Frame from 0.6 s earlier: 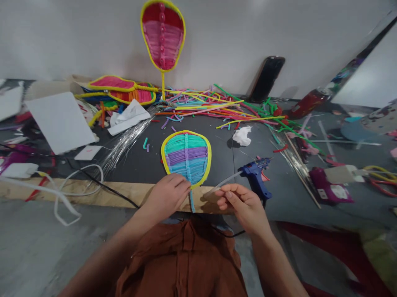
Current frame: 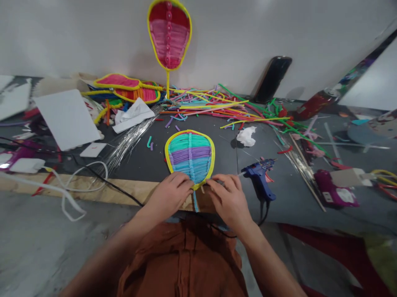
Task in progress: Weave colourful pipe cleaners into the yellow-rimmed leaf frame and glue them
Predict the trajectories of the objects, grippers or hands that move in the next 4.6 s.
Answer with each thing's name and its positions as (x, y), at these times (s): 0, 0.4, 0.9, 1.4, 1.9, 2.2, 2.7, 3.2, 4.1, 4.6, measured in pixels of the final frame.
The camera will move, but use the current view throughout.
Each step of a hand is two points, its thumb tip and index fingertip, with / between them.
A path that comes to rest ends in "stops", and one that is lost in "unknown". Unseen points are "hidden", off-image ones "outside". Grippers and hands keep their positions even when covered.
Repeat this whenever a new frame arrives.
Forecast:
yellow-rimmed teal, purple and blue pipe cleaner leaf: (190, 157) (190, 156) (190, 155) (189, 156) (189, 151) (188, 155) (191, 161) (189, 160) (184, 161) (183, 165)
left hand: (191, 190)/(192, 188) (191, 189)/(192, 188) (191, 185)/(191, 191) (190, 186)/(192, 189) (182, 173)/(182, 178) (183, 181)/(184, 184) (191, 189)/(191, 191) (196, 193)/(199, 196) (194, 196)/(198, 199) (196, 204)/(199, 206)
right hand: (212, 188)/(205, 181) (201, 185)/(196, 183) (202, 184)/(197, 186) (223, 183)/(218, 173) (227, 179)/(223, 190) (249, 176)/(240, 190) (216, 180)/(215, 168) (211, 182)/(212, 174) (210, 182)/(206, 175) (211, 175)/(211, 184)

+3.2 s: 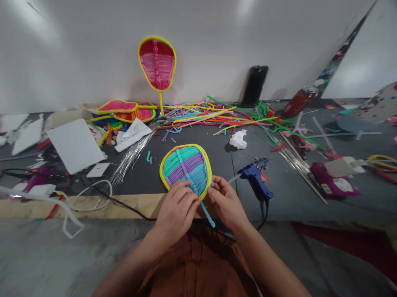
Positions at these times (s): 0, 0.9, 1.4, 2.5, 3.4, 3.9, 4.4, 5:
yellow-rimmed teal, purple and blue pipe cleaner leaf: (185, 169) (181, 171) (181, 174) (183, 179) stops
blue hot glue gun: (255, 177) (255, 177) (255, 177) (255, 177) (255, 177) (254, 175) (287, 183) (240, 216)
left hand: (194, 200)/(198, 202) (194, 203)/(197, 205) (196, 210)/(200, 212) (197, 214)/(200, 215) (198, 212)/(200, 214) (203, 206)/(203, 208) (203, 208)/(203, 208) (202, 210)/(204, 204)
right hand: (207, 187)/(208, 180) (206, 187)/(204, 182) (207, 180)/(208, 190) (213, 173)/(206, 174) (209, 182)/(206, 172) (249, 180)/(258, 169) (283, 190)/(282, 180) (240, 226)/(235, 230)

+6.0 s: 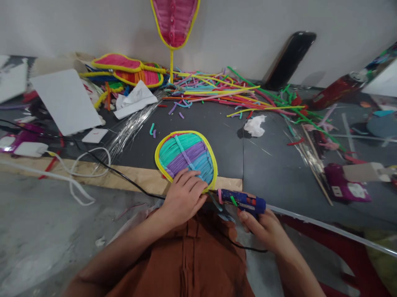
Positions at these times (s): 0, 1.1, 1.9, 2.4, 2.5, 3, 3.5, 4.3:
blue hot glue gun: (243, 202) (244, 200) (243, 199) (286, 181) (288, 174) (271, 171) stops
left hand: (205, 192)/(206, 188) (210, 189)/(211, 182) stops
right hand: (240, 211)/(245, 224) (241, 208)/(237, 212) (240, 207)/(236, 207) (275, 188)/(278, 174) (274, 182)/(288, 167) (267, 183)/(269, 169) (220, 205)/(209, 192) (217, 207)/(207, 192)

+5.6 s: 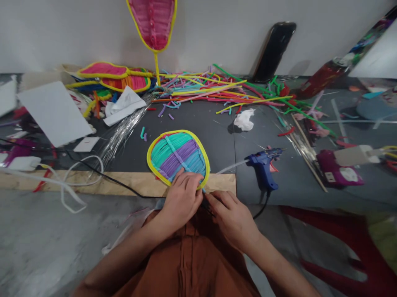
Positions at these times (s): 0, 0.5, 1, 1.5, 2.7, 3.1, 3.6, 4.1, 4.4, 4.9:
small crumpled white tissue: (244, 120) (244, 120) (244, 120) (244, 120) (208, 188) (203, 189) (239, 141) (239, 133) stops
left hand: (198, 188)/(204, 180) (196, 188)/(202, 178) (195, 187)/(200, 179) (187, 185)/(192, 181) stops
right hand: (216, 207)/(204, 195) (217, 207)/(203, 195) (221, 202)/(212, 192) (249, 136)/(254, 127) (209, 191)/(201, 184) (201, 193)/(195, 194) (236, 140)/(234, 135) (207, 186)/(200, 179) (201, 184)/(194, 179) (211, 192)/(198, 188)

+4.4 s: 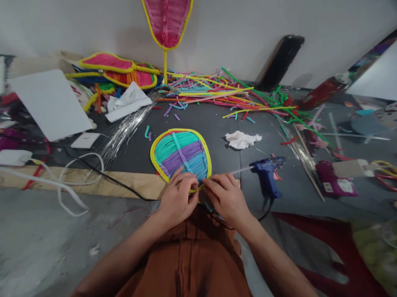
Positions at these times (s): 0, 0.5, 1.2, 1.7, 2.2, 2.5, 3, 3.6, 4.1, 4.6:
yellow-rimmed teal, purple and blue pipe cleaner leaf: (181, 157) (182, 158) (182, 158) (188, 148) (201, 187) (204, 189) (202, 173) (233, 151) (217, 157) (214, 158)
left hand: (193, 189)/(197, 188) (194, 190)/(198, 188) (187, 191)/(192, 188) (196, 169)/(197, 170) (202, 143)/(218, 139) (215, 152)/(229, 146) (215, 136)/(214, 137) (225, 147)/(219, 139) (213, 161)/(205, 153) (209, 163)/(201, 154)
right hand: (208, 188)/(201, 183) (218, 198)/(204, 193) (214, 190)/(209, 177) (217, 169)/(225, 143) (235, 150)/(253, 94) (237, 159)/(254, 96) (264, 146)/(256, 140) (242, 150)/(234, 146) (232, 156)/(220, 155) (230, 156)/(216, 154)

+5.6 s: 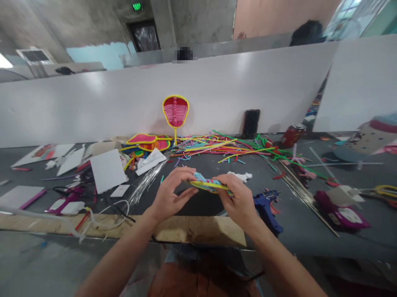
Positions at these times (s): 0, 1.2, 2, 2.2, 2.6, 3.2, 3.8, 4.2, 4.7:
yellow-rimmed teal, purple and blue pipe cleaner leaf: (210, 186) (207, 187) (206, 190) (205, 191) (204, 190) (201, 190) (200, 189) (204, 187) (207, 191)
left hand: (197, 190)/(196, 180) (191, 190)/(203, 185) (200, 190)/(198, 182) (200, 190)/(199, 185) (196, 189)/(193, 182) (195, 187)/(190, 176) (198, 187)/(190, 175) (192, 186)/(186, 172) (195, 189)/(187, 169)
right hand: (219, 185)/(212, 184) (218, 186)/(210, 184) (208, 190)/(210, 179) (212, 186)/(209, 182) (219, 183)/(211, 178) (215, 183)/(208, 183) (213, 185)/(204, 187) (223, 179)/(218, 175) (227, 168)/(222, 165)

